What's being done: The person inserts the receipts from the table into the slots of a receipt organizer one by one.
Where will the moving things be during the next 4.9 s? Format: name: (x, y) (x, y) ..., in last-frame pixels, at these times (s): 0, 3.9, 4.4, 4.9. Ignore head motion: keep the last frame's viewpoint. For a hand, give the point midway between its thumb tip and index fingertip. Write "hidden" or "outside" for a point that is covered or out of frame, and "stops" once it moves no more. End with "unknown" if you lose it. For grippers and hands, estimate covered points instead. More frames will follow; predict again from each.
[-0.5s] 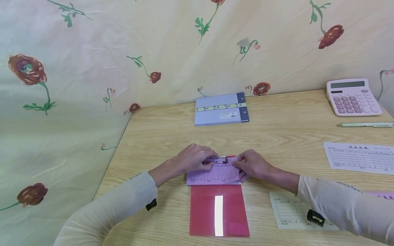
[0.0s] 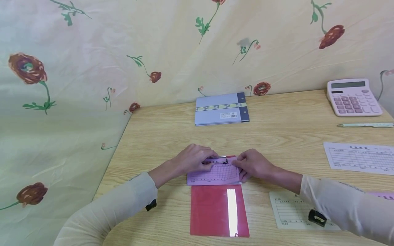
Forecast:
white receipt: (364, 159) hidden hidden (326, 148)

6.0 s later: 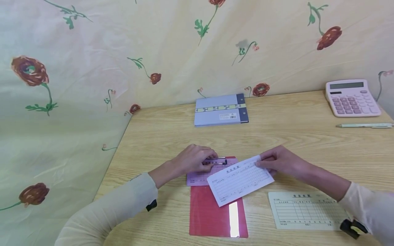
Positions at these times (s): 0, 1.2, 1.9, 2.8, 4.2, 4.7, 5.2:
white receipt: (241, 180) (216, 180) (215, 179) (213, 172) stops
right hand: (262, 164) (239, 170) (240, 170) (239, 168) (246, 164) (261, 155) (297, 162)

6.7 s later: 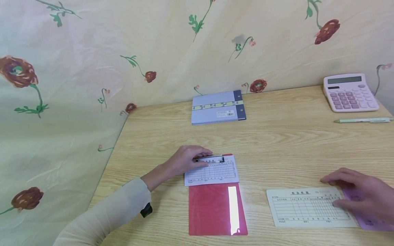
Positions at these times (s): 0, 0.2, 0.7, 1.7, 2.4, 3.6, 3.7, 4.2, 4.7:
pale green receipt: (310, 207) (309, 206) (305, 201) (304, 188) (260, 178) (214, 181) (213, 181) (212, 178) (211, 177)
right hand: (335, 193) (334, 193) (336, 193) (344, 174) (288, 161) (237, 170) stops

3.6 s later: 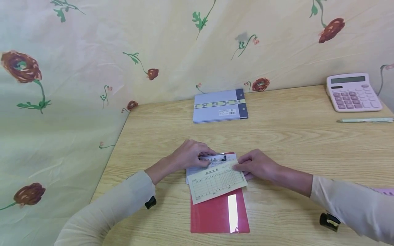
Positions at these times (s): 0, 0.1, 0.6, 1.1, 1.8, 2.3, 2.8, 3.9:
pale green receipt: (217, 181) (216, 180) (215, 178) (214, 176) (212, 171) stops
right hand: (239, 169) (238, 168) (239, 168) (239, 168) (238, 167) (237, 165) (237, 165) (256, 144)

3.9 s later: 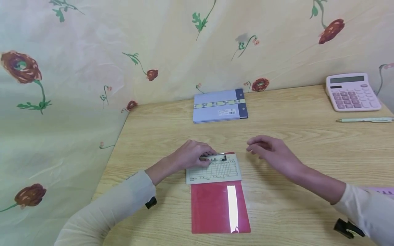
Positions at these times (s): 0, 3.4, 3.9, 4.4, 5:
purple receipt: (379, 192) hidden hidden (336, 157) (285, 158)

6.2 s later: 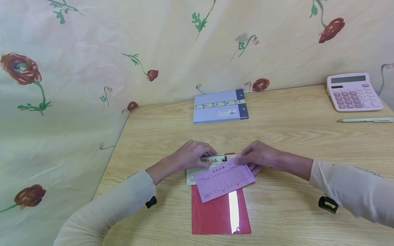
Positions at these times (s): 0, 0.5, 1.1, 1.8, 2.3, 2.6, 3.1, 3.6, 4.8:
purple receipt: (225, 179) (222, 179) (216, 177) (215, 176) (213, 170) stops
left hand: (220, 158) (220, 159) (219, 159) (220, 157) (219, 157) (220, 158) (220, 158) (220, 159) (205, 157)
right hand: (242, 162) (242, 162) (239, 162) (240, 162) (239, 160) (239, 161) (239, 160) (239, 160) (247, 153)

